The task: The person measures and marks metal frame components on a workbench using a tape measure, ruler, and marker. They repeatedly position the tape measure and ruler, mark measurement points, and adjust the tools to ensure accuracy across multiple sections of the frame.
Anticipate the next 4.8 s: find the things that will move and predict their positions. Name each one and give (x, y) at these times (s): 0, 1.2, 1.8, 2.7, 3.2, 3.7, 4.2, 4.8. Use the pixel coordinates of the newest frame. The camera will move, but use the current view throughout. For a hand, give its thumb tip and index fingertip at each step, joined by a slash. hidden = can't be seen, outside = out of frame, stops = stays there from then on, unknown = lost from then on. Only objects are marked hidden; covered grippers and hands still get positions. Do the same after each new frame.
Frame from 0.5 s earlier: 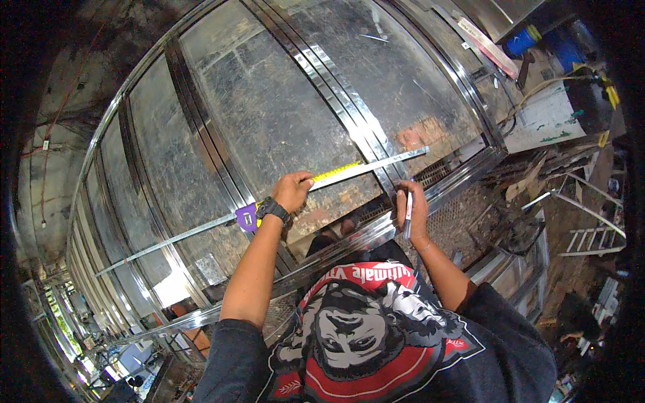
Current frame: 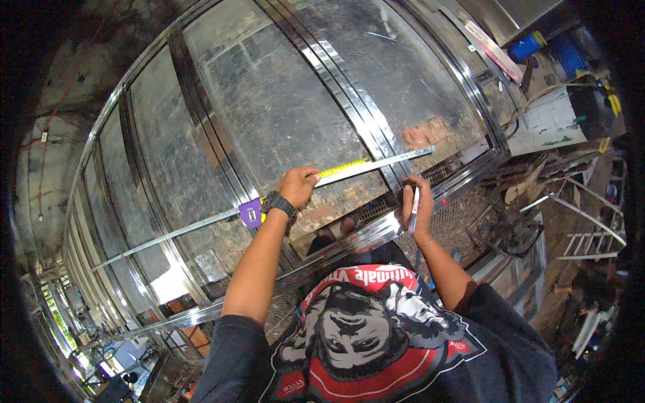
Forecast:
white marker pen: (414, 210) (376, 178) (373, 179) (380, 176) (365, 204) (355, 204) (347, 206) (339, 208)
left hand: (318, 177)/(317, 173) (319, 178)/(320, 173) (305, 184)/(303, 181) (306, 183)/(305, 179) (306, 183)/(305, 179) (308, 182)/(306, 177) (309, 181)/(308, 176) (311, 182)/(312, 178)
right hand: (408, 187)/(410, 178) (366, 163)/(360, 152) (366, 169)/(360, 154) (369, 160)/(369, 148) (352, 195)/(351, 180) (343, 194)/(339, 181) (335, 197)/(332, 185) (326, 199)/(323, 188)

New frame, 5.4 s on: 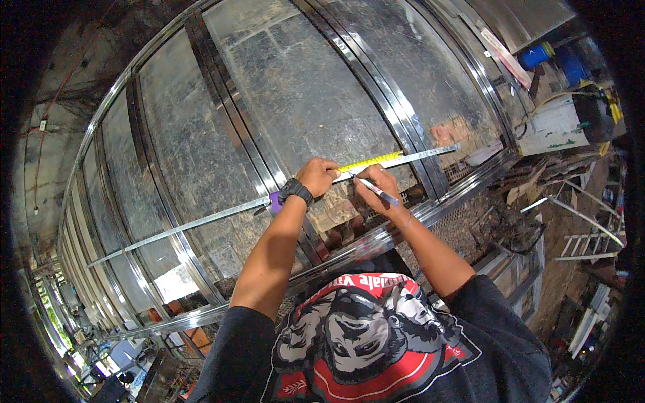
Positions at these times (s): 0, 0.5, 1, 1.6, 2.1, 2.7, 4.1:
purple tape measure with yellow blade: (347, 168) (347, 168) (346, 167) (334, 173) stops
left hand: (338, 174)/(335, 170) (337, 174)/(336, 170) (337, 174)/(336, 171) (317, 182)/(317, 180) (318, 181)/(319, 177) stops
right hand: (358, 183)/(363, 180) (356, 184)/(361, 181) (360, 165)/(359, 157) (360, 167)/(359, 159) (360, 167)/(358, 159) (366, 167)/(367, 156) (346, 183)/(354, 181)

